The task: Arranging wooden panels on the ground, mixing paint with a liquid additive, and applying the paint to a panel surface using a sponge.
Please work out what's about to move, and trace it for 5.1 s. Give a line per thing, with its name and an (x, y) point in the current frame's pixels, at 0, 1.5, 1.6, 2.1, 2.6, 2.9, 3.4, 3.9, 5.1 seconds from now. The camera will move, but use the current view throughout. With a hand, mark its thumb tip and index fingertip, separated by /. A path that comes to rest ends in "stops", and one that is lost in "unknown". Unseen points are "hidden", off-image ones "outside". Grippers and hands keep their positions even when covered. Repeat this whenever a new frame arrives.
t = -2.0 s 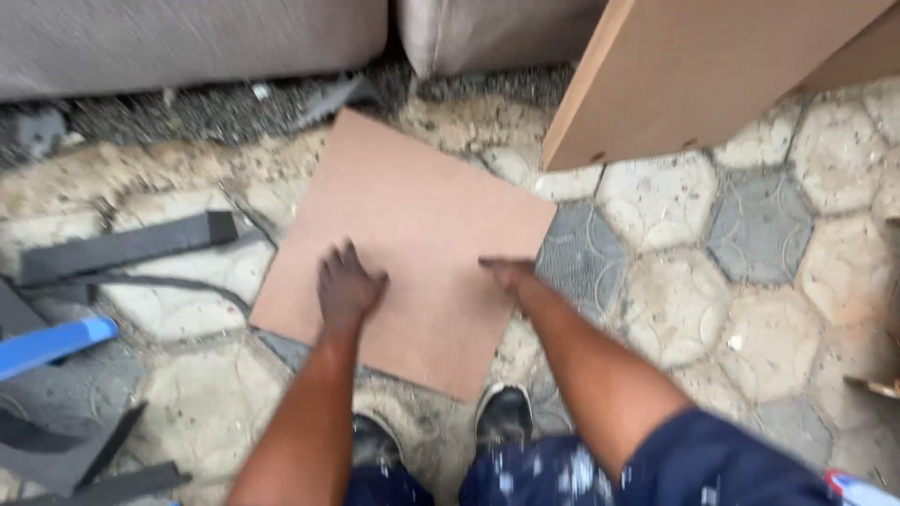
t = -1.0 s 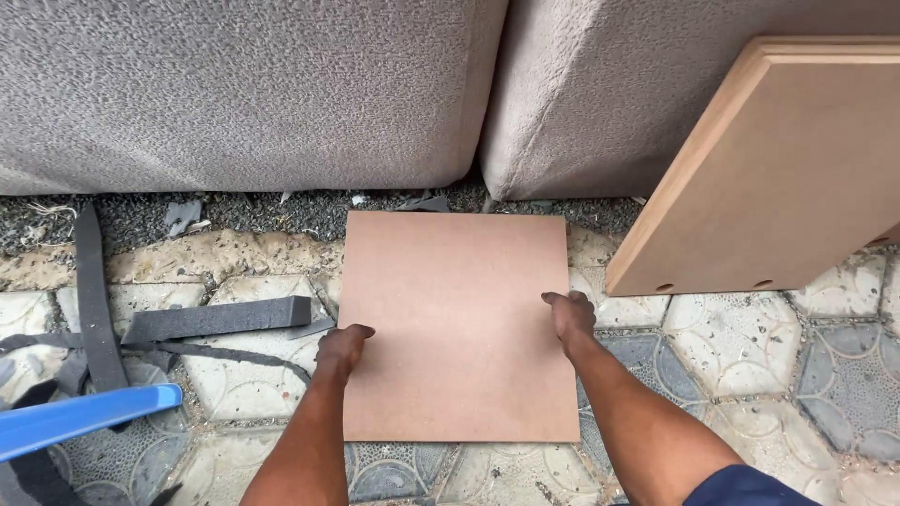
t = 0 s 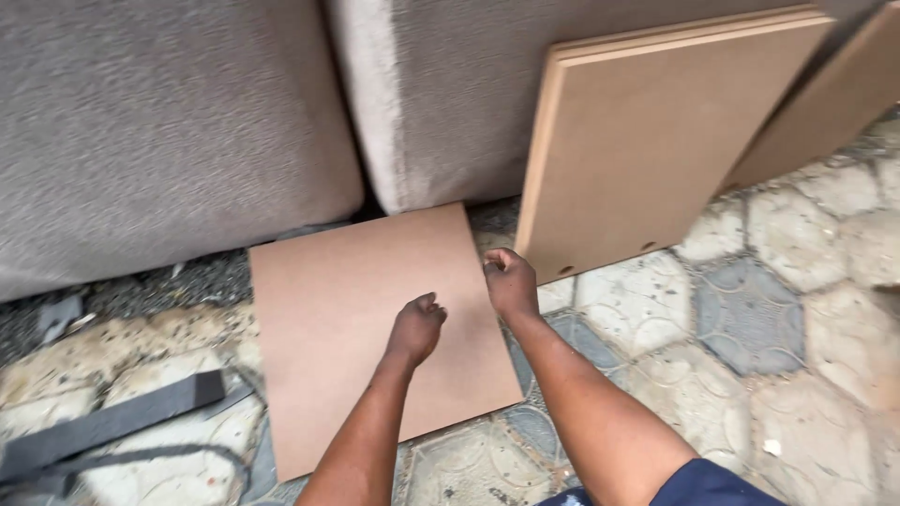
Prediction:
wooden panel with two holes: (654, 155) (690, 160) (693, 163) (637, 186) (442, 230) (391, 221) (396, 208) (382, 191) (407, 164)
left hand: (444, 312)/(432, 299) (606, 160)/(581, 158) (600, 167)/(576, 165) (555, 171)/(535, 170) (258, 156)/(269, 170) (176, 157)/(199, 167) (262, 214)/(251, 226) (243, 187)/(200, 180) (315, 217)/(291, 200)
right hand: (485, 264)/(484, 256) (641, 159)/(638, 95) (620, 160)/(626, 108) (600, 166)/(615, 138) (387, 169)/(400, 145) (495, 124)/(524, 117) (495, 214)/(539, 173) (490, 215)/(526, 161) (478, 241)/(504, 214)

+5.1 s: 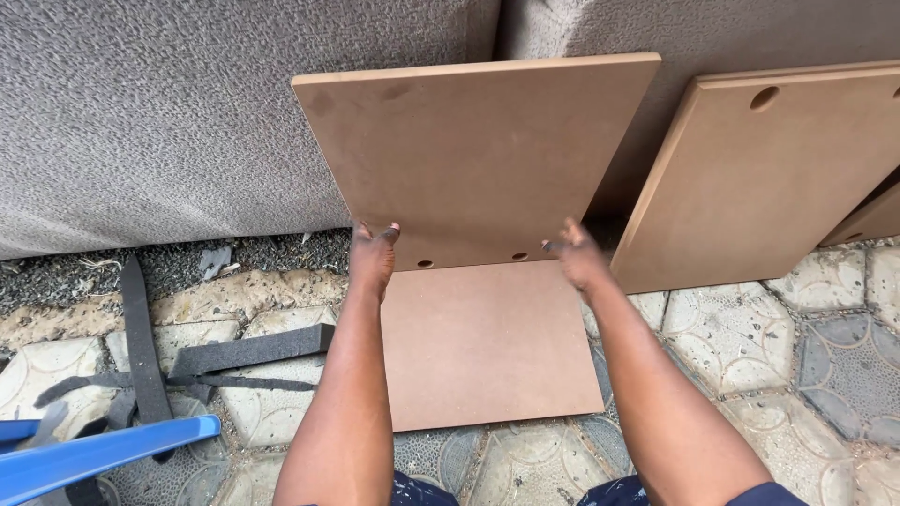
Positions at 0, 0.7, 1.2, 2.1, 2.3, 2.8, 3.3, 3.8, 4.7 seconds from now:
wooden panel with two holes: (475, 176) (403, 223) stops
wooden panel with two holes: (766, 186) (766, 186) (766, 186) (864, 135) (836, 133) (785, 167) (731, 265) (721, 292) (798, 293)
wooden panel with two holes: (795, 72) (795, 72) (795, 72) (795, 72) (795, 72) (795, 72) (795, 72) (795, 72) (823, 139)
left hand: (394, 230)/(372, 215) (464, 280)/(462, 260) (550, 281)/(554, 278) (676, 219)/(605, 209) (649, 227)/(597, 209) (617, 252)/(574, 244) (621, 320)/(577, 319) (633, 337)/(586, 339) (641, 178)/(608, 172)
right hand: (547, 247)/(571, 218) (493, 323)/(499, 306) (608, 269)/(604, 258) (757, 157)/(801, 149) (762, 157)/(784, 148) (757, 179)/(782, 157) (742, 252)/(763, 240) (734, 264)/(755, 254) (791, 127)/(805, 121)

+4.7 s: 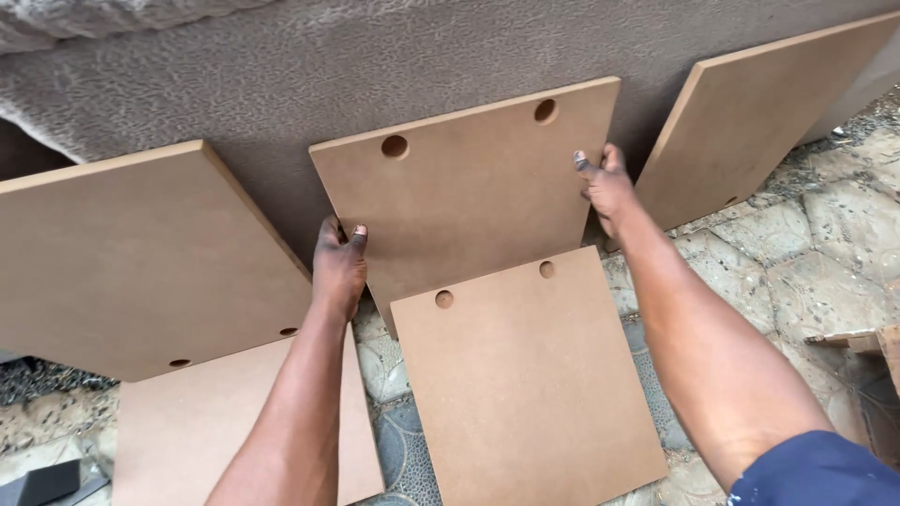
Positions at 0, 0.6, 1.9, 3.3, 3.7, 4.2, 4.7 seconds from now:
wooden panel with two holes: (523, 387) (523, 387) (505, 380) (468, 373) (464, 381) stops
wooden panel with two holes: (471, 197) (481, 177) (439, 186) (439, 186) (439, 186) (434, 183) (429, 200)
left hand: (368, 224)/(347, 213) (338, 205)/(319, 191) (425, 403)/(420, 416) (430, 435)/(408, 446) (394, 370)/(373, 380) (288, 211)/(291, 214) (299, 227)/(303, 226)
right hand: (574, 152)/(601, 142) (600, 122)/(625, 104) (562, 320)/(591, 306) (530, 346)/(566, 313) (519, 306)/(553, 275) (539, 154)/(578, 147) (547, 165)/(584, 144)

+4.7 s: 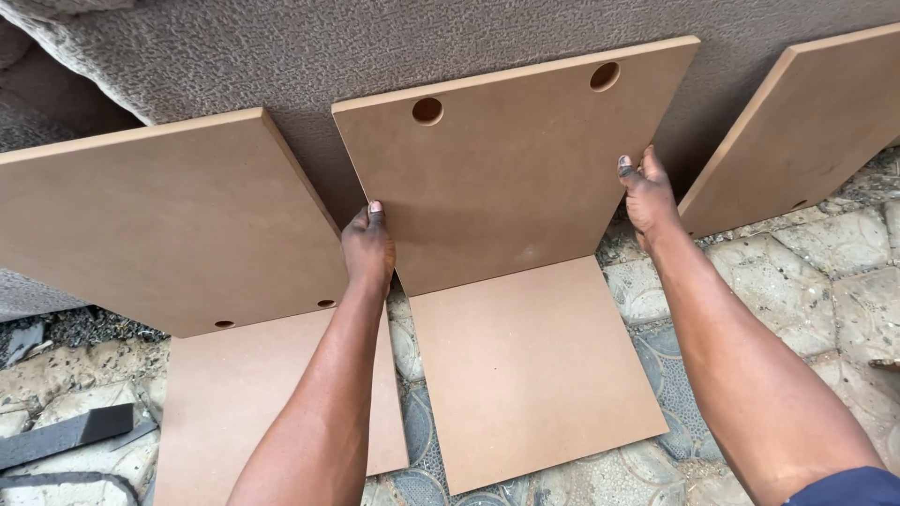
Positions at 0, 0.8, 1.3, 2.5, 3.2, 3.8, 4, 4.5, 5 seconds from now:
wooden panel with two holes: (532, 358) (525, 368) (546, 376) (543, 362) (552, 358) (577, 352) (587, 346) (632, 324) (632, 324)
wooden panel with two holes: (506, 180) (603, 164) stops
left hand: (380, 203)/(380, 204) (452, 400)/(443, 416) (483, 426)/(466, 444) (496, 415)/(449, 416) (470, 386)/(449, 366) (505, 387)/(486, 358) (519, 377)/(494, 352) (522, 373)/(503, 365) (508, 369)/(506, 375)
right hand: (618, 152)/(654, 133) (578, 339)/(607, 333) (584, 347)/(633, 350) (589, 344)/(642, 345) (605, 359)/(654, 344) (614, 356)/(637, 328) (569, 379)/(610, 337) (571, 384)/(612, 344) (585, 382)/(632, 354)

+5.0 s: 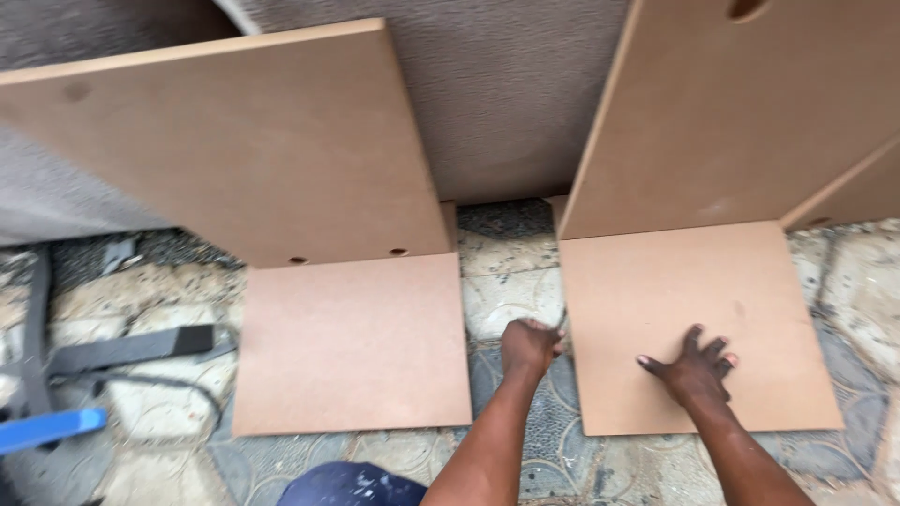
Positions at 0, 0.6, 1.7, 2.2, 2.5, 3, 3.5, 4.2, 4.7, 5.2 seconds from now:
left hand: (556, 333)/(554, 339) (561, 426)/(558, 410) unknown
right hand: (641, 351)/(697, 325) (642, 437)/(629, 438) unknown

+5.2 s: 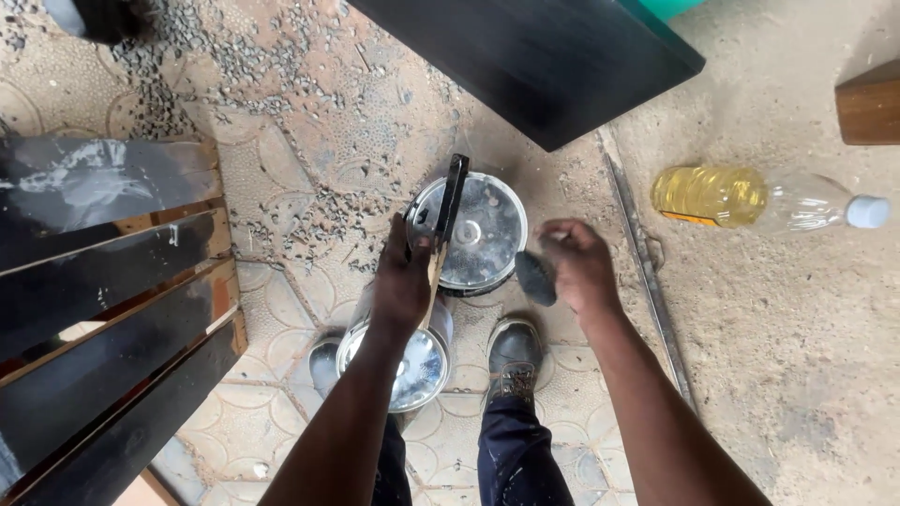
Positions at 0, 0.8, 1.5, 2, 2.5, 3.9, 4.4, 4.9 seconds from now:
paint-stained sponge: (536, 275) (455, 441) (452, 442) (472, 437) (469, 368) (579, 340) (637, 460) outside
black-tipped wooden stirring stick: (443, 239) (443, 239) (443, 239) (443, 239) (470, 257) (614, 235) (648, 323) (666, 473)
can of black paint: (465, 235) (465, 235) (465, 235) (465, 235) (465, 235) (499, 248) (510, 326) (488, 444)
left hand: (425, 236)/(402, 214) (359, 348)/(362, 345) (378, 364)/(366, 336) (385, 355)/(370, 337) (443, 282)/(451, 281) (472, 297)/(457, 242) (461, 389)/(439, 317) outside/(402, 422)
right hand: (539, 239)/(541, 226) (455, 412)/(460, 350) (463, 408)/(469, 343) (481, 388)/(476, 361) (452, 316)/(469, 322) (549, 288)/(549, 267) (589, 347)/(583, 345) (599, 415)/(593, 410)

